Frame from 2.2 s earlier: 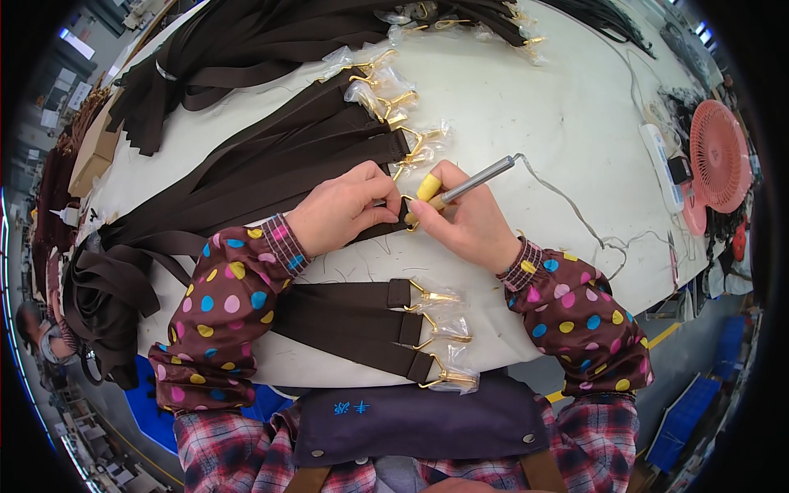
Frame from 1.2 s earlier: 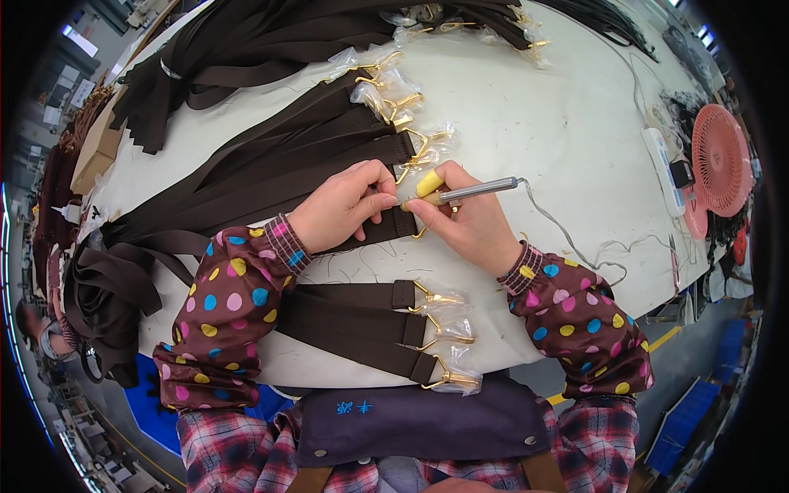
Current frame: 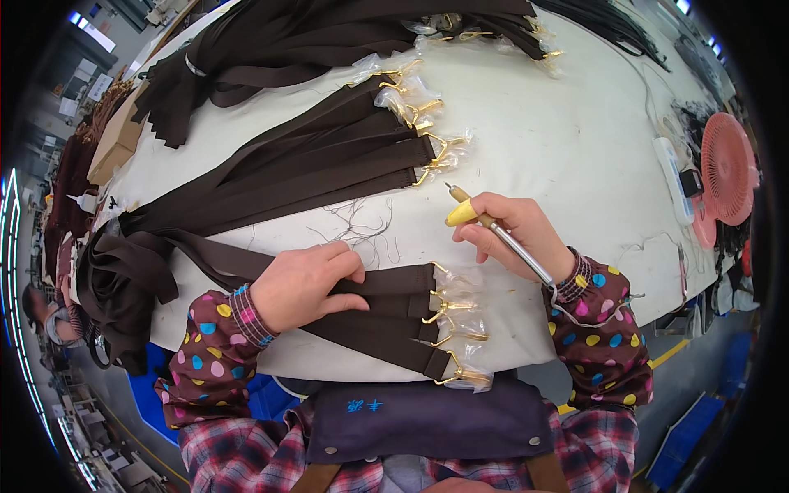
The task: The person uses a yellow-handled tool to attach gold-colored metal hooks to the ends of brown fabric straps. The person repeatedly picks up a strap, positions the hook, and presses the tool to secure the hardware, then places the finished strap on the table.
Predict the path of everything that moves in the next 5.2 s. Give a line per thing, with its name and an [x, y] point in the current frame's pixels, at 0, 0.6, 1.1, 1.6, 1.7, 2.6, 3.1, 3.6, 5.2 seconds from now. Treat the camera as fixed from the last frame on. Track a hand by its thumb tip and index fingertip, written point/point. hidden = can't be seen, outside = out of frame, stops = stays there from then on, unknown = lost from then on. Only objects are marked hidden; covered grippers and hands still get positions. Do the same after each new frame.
corded pen-shaped heating tool: [505, 238] [481, 262] [499, 218] [483, 233] [483, 231] [484, 257] [501, 226] [481, 192] [495, 242]
brown strap with gold hook: [382, 184] [382, 184] [402, 168] [409, 232] [411, 229] [406, 254] [410, 235] stops
left hand: [357, 298]/[350, 276] [348, 259]/[343, 250] [393, 189]/[380, 153] [405, 254]/[400, 211] [405, 252]/[403, 210] [409, 271]/[408, 223] [400, 212]/[402, 201] [402, 202]/[393, 195] [509, 407]/[540, 404]
right hand: [458, 233]/[457, 225] [447, 262]/[443, 252] [469, 209]/[470, 198] [461, 247]/[460, 214] [461, 240]/[460, 212] [464, 256]/[463, 244] [455, 217]/[452, 198] [434, 200]/[436, 201] [466, 242]/[461, 218]

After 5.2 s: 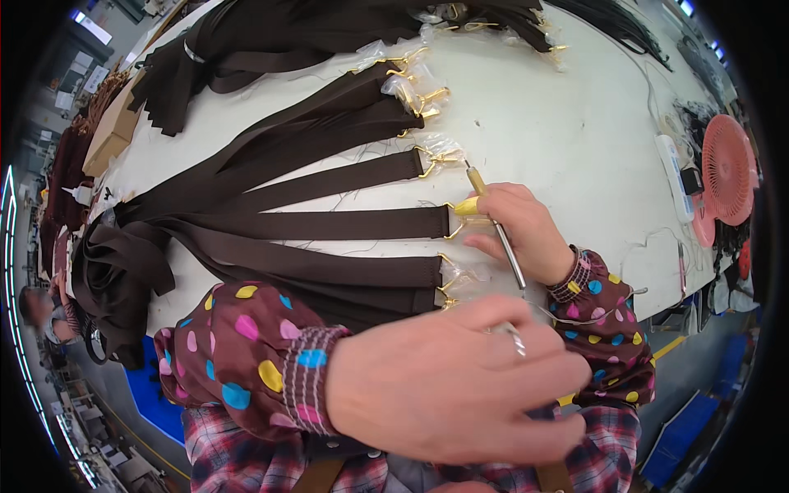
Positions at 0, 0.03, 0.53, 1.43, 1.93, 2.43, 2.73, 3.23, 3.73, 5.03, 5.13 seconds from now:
corded pen-shaped heating tool: [501, 232] [498, 232] [496, 224] [494, 213] [491, 225] [494, 223] [511, 223] [516, 191] [506, 195] stops
brown strap with gold hook: [411, 223] [411, 223] [412, 214] [428, 208] [431, 208] [412, 212] [424, 216] [433, 211] stops
left hand: [518, 394]/[550, 391] [543, 431]/[566, 429] [440, 323]/[492, 302] [427, 215]/[437, 200] [431, 234]/[430, 225] [351, 230]/[348, 217] [431, 242]/[430, 211] [422, 225]/[420, 214] [426, 220]/[420, 209] [420, 230]/[416, 216] [420, 226]/[416, 214]
right hand: [472, 231]/[467, 207] [474, 237]/[468, 212] [479, 220]/[476, 209] [471, 207]/[470, 196] [475, 218]/[471, 211] [475, 214]/[471, 206] [476, 203]/[471, 186] [457, 208]/[470, 204] [450, 214]/[467, 205] [448, 216]/[460, 208] [448, 216]/[460, 208]

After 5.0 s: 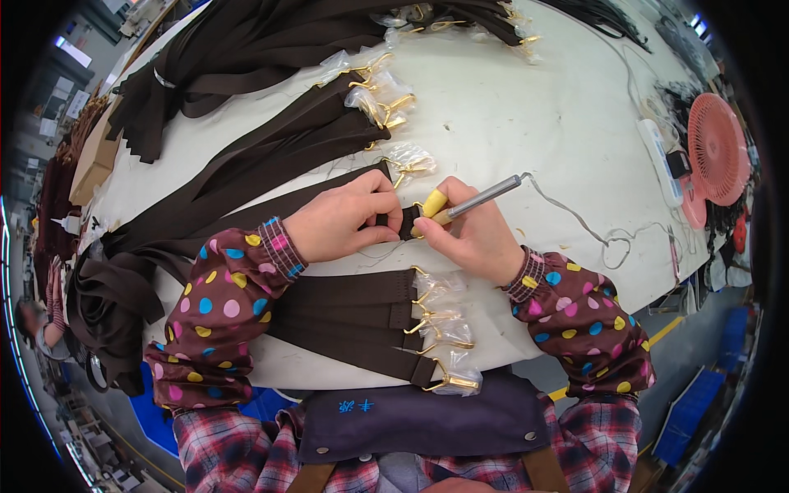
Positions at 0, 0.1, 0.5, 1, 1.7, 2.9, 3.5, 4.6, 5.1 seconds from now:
corded pen-shaped heating tool: [475, 201] [475, 200] [471, 201] [478, 189] [478, 189] [472, 194] [457, 224] [475, 194] [469, 198]
brown strap with gold hook: [406, 222] [406, 222] [405, 221] [393, 227] [392, 229] [393, 226] [377, 224] [399, 217] [400, 217]
left hand: [393, 242]/[388, 228] [392, 238]/[387, 226] [392, 234]/[389, 222] [390, 209]/[383, 199] [390, 212]/[384, 198] [384, 216]/[378, 199] [341, 251]/[337, 239] [386, 231]/[381, 223] [387, 231]/[381, 222]
right hand: [420, 226]/[432, 216] [420, 226]/[432, 216] [418, 225]/[432, 215] [421, 205]/[437, 197] [418, 204]/[438, 193] [418, 206]/[428, 193] [433, 219]/[432, 203] [414, 218]/[430, 208] [412, 219]/[430, 209]

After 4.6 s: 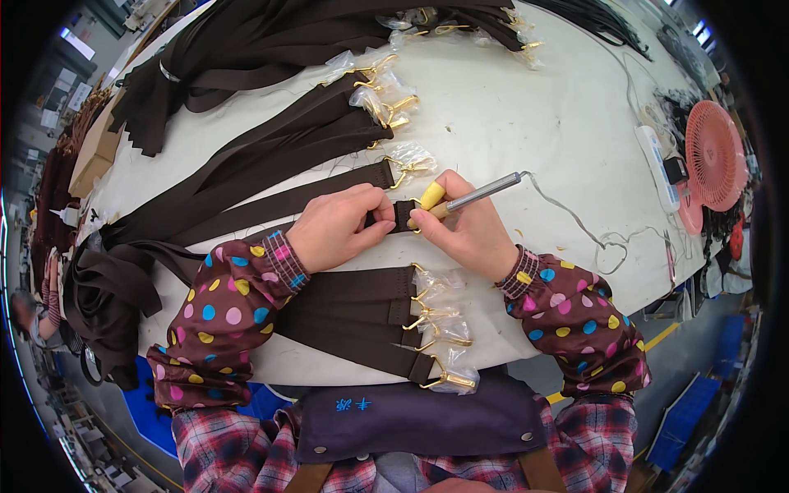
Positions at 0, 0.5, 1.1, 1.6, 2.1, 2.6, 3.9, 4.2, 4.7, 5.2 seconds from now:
corded pen-shaped heating tool: [475, 195] [468, 198] [478, 193] [474, 194] [472, 194] [472, 189] [475, 186] [472, 187] [471, 187] [448, 223]
brown strap with gold hook: [399, 216] [401, 215] [400, 218] [390, 228] [389, 227] [389, 222] [391, 222] [391, 221] [392, 221] [378, 224]
left hand: [386, 229]/[381, 221] [387, 230]/[381, 220] [394, 227]/[395, 212] [399, 222]/[398, 215] [399, 219]/[398, 213] [392, 198]/[385, 197] [386, 207]/[385, 198] [391, 202]/[387, 193] [393, 201]/[387, 193] [371, 239]/[360, 210]
right hand: [414, 217]/[430, 207] [412, 218]/[430, 208] [419, 212]/[435, 204] [417, 213]/[433, 205] [417, 214]/[432, 206] [412, 203]/[430, 194] [416, 196]/[434, 190] [414, 197]/[432, 189] [414, 198]/[434, 190] [426, 206]/[426, 196]

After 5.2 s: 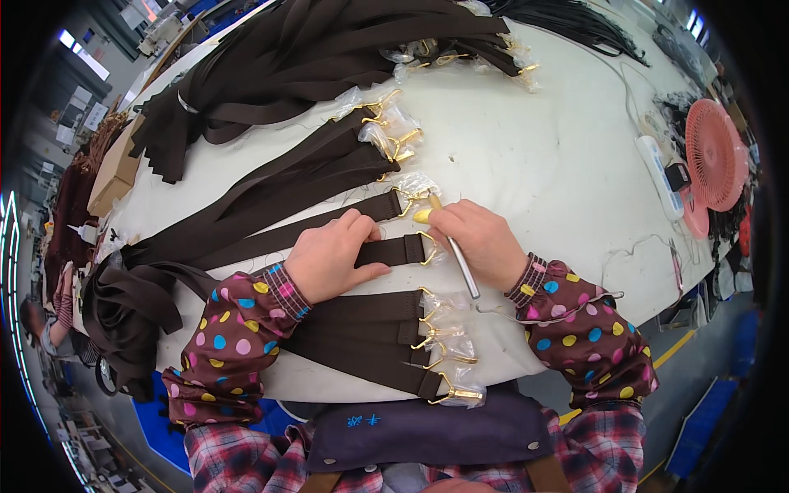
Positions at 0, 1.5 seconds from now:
brown strap with gold hook: [391, 251] [388, 311]
brown strap with gold hook: [374, 207] [394, 238]
left hand: [384, 265]/[373, 238] [395, 249]/[400, 215]

